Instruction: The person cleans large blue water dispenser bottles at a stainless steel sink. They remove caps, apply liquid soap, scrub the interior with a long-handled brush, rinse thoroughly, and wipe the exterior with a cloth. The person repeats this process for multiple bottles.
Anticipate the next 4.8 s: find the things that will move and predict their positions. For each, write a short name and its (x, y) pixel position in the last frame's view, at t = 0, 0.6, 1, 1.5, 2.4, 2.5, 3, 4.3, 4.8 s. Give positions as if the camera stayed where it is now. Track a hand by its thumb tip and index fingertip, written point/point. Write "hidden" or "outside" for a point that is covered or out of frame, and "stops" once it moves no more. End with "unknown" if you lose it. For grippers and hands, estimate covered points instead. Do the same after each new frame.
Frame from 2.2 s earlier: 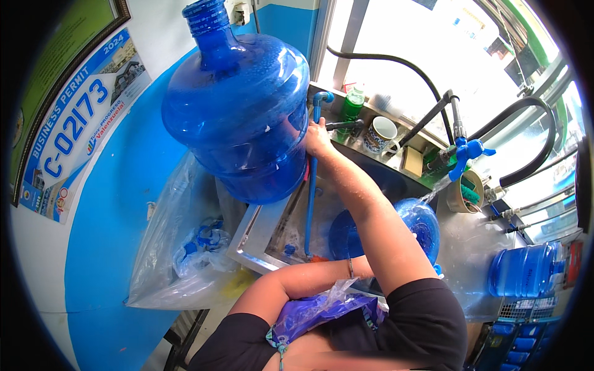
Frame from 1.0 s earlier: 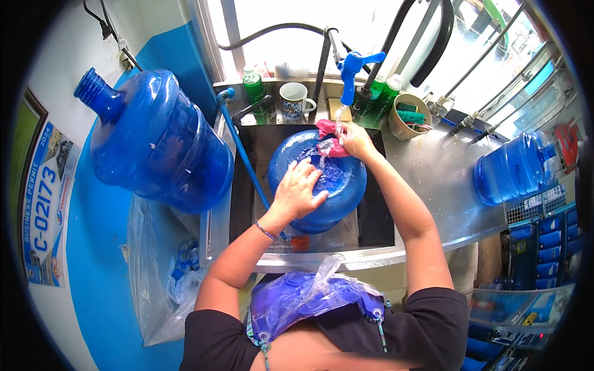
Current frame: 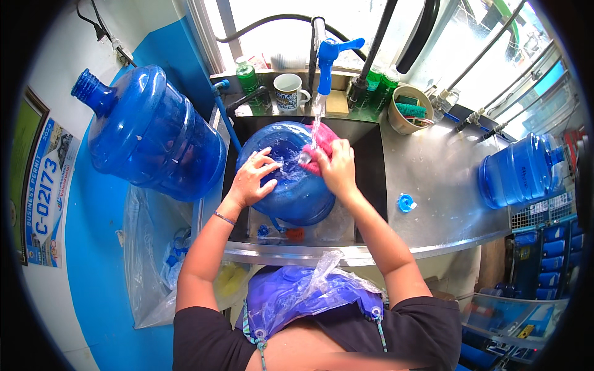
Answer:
large blue water bottle with handwriting: (288, 174) (282, 175) (308, 164) (310, 155) (296, 164) (288, 167) (344, 176) (298, 192) (329, 175)
pink cloth: (319, 147) (311, 156) (334, 157) (338, 176) (394, 158) stops
left hand: (274, 185)/(279, 167) (272, 183)/(275, 169) (319, 160)/(316, 148) (326, 135)/(319, 133) (280, 147)/(253, 131) (259, 152)/(237, 142) (308, 179)/(316, 181) (272, 171)/(268, 149) (290, 170)/(289, 161)
right hand: (316, 152)/(328, 146) (308, 161)/(318, 158) (332, 162)/(340, 161) (314, 192)/(320, 186) (329, 145)/(332, 132) (316, 149)/(321, 134) (372, 134)/(377, 134) (328, 213)/(352, 176) (360, 150)/(370, 133)

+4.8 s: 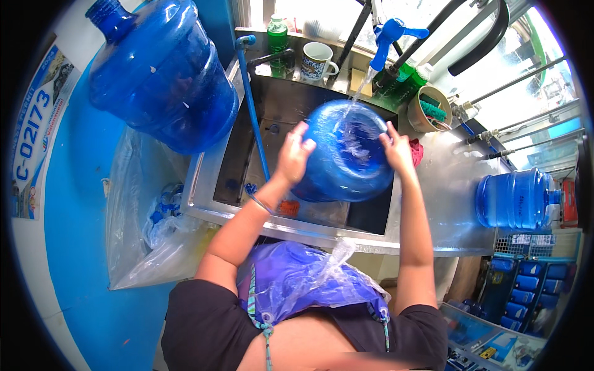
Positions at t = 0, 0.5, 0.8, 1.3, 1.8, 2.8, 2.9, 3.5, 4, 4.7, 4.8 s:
large blue water bottle with handwriting: (342, 153) (345, 170) (346, 168) (333, 180) (326, 139) (325, 149) (326, 150) (355, 167) (433, 177) (435, 211) (442, 215)
left hand: (305, 140)/(304, 130) (307, 125)/(315, 108) (314, 125)/(324, 110) (318, 142)/(320, 115) (308, 117)/(286, 101) (315, 136)/(293, 114) (314, 136)/(291, 114) (349, 163)/(323, 150) (486, 175)/(478, 148) (491, 236)/(503, 196) (495, 234)/(505, 198)
right hand: (378, 136)/(389, 122) (383, 148)/(384, 151) (362, 139)/(365, 125) (300, 205)/(302, 192) (413, 91)/(437, 66) unknown

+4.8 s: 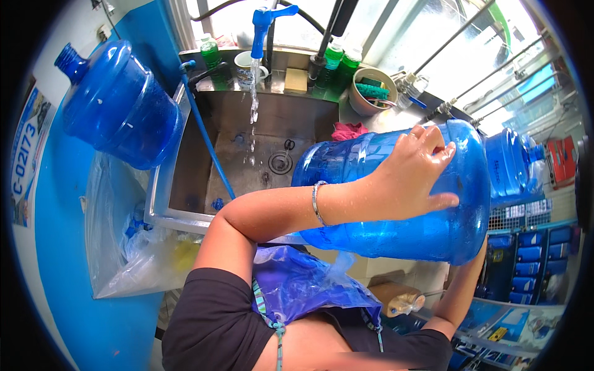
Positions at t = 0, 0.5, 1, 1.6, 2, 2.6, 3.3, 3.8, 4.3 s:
large blue water bottle with handwriting: (392, 193) (394, 195) (350, 164) (371, 127) (373, 110) (353, 110) (366, 102) (395, 119) (381, 129)
left hand: (447, 198)/(449, 151) (316, 185)/(321, 194) (286, 160)/(299, 165) (283, 121)/(298, 124) (281, 132)/(294, 133) (300, 153)/(313, 156) (316, 159)/(327, 161) (319, 165)/(328, 166) (298, 159)/(306, 158)
right hand: (467, 202)/(459, 194) (476, 196)/(466, 187) (445, 124)/(435, 119) (511, 121)/(493, 109) (486, 75)/(470, 79) (467, 52)/(448, 34) (480, 22)/(459, 10) (499, 52)/(477, 35) (477, 60)/(460, 41)

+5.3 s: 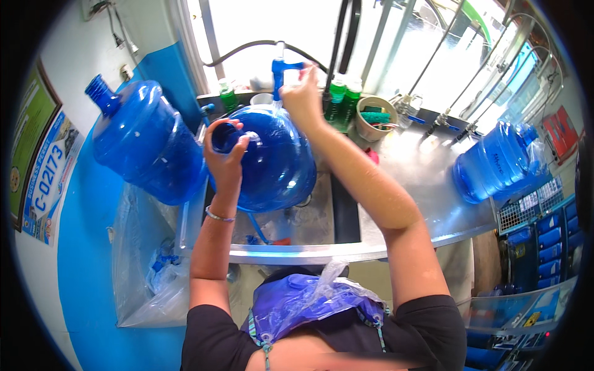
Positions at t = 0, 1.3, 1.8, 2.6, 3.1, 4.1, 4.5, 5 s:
large blue water bottle with handwriting: (265, 160) (441, 139) (433, 134) (431, 137) (426, 134) (427, 138) stops
small blue bottle cap: hidden (406, 212) (406, 212) (406, 212) (406, 212) (406, 212) (408, 217) (444, 177)
left hand: (246, 137)/(229, 120) (479, 85)/(464, 70) (463, 69)/(446, 57) (469, 92)/(455, 83) (467, 89)/(446, 72) (465, 101)/(437, 72) (455, 108)/(436, 75) (289, 122)/(288, 111)
right hand: (286, 87)/(294, 67) (403, 117)/(397, 106) (404, 113)/(397, 103) (399, 111)/(392, 101) (406, 117)/(401, 106) (411, 194)/(412, 186) (390, 225)/(384, 213) (427, 196)/(430, 181)

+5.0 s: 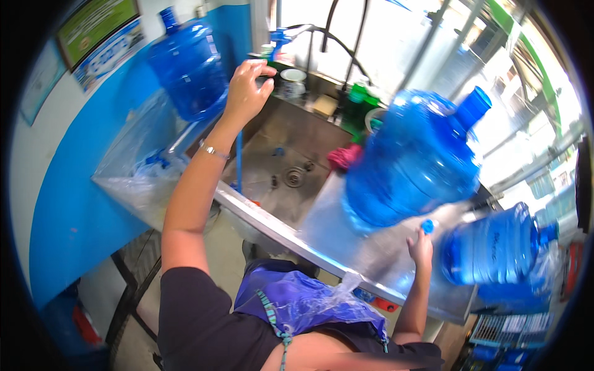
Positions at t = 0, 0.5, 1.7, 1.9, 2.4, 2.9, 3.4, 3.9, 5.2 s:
large dark blue capped water bottle: (189, 70) (197, 71) (278, 170) (281, 173) (283, 175) (282, 177) (282, 172) (284, 175) (285, 177)
left hand: (266, 80)/(270, 71) (177, 17)/(156, 19) (286, 178)/(300, 164) (300, 178)/(302, 175) (309, 176)/(307, 175) (309, 154)/(307, 153) (290, 168)/(292, 165) (290, 186)/(295, 178) (296, 184)/(295, 180)
right hand: (405, 241)/(417, 228) (283, 199)/(290, 185) (299, 177)/(306, 168) (307, 182)/(312, 170) (316, 175)/(318, 177) (301, 184)/(312, 175) (302, 189)/(305, 182) (313, 192)/(316, 193) (315, 194)/(313, 196)

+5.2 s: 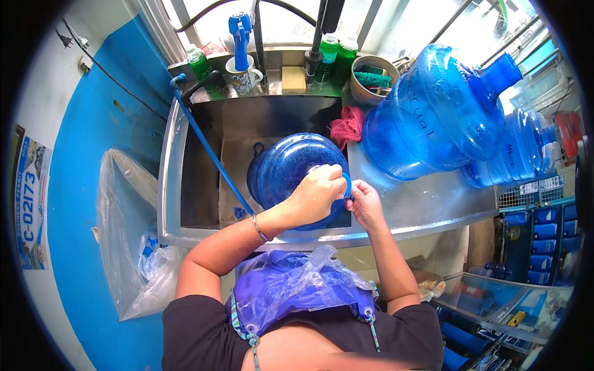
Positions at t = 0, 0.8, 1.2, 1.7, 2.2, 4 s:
left hand: (340, 196)/(338, 193) (339, 201)/(342, 196) (334, 199)/(335, 195) (335, 186)/(327, 159) (333, 185)/(331, 168) (314, 140)/(308, 143)
right hand: (349, 186)/(347, 188) (351, 199)/(351, 194) (332, 200)/(339, 200) (339, 186)/(344, 160) (341, 181)/(342, 168) (352, 172)/(351, 183)

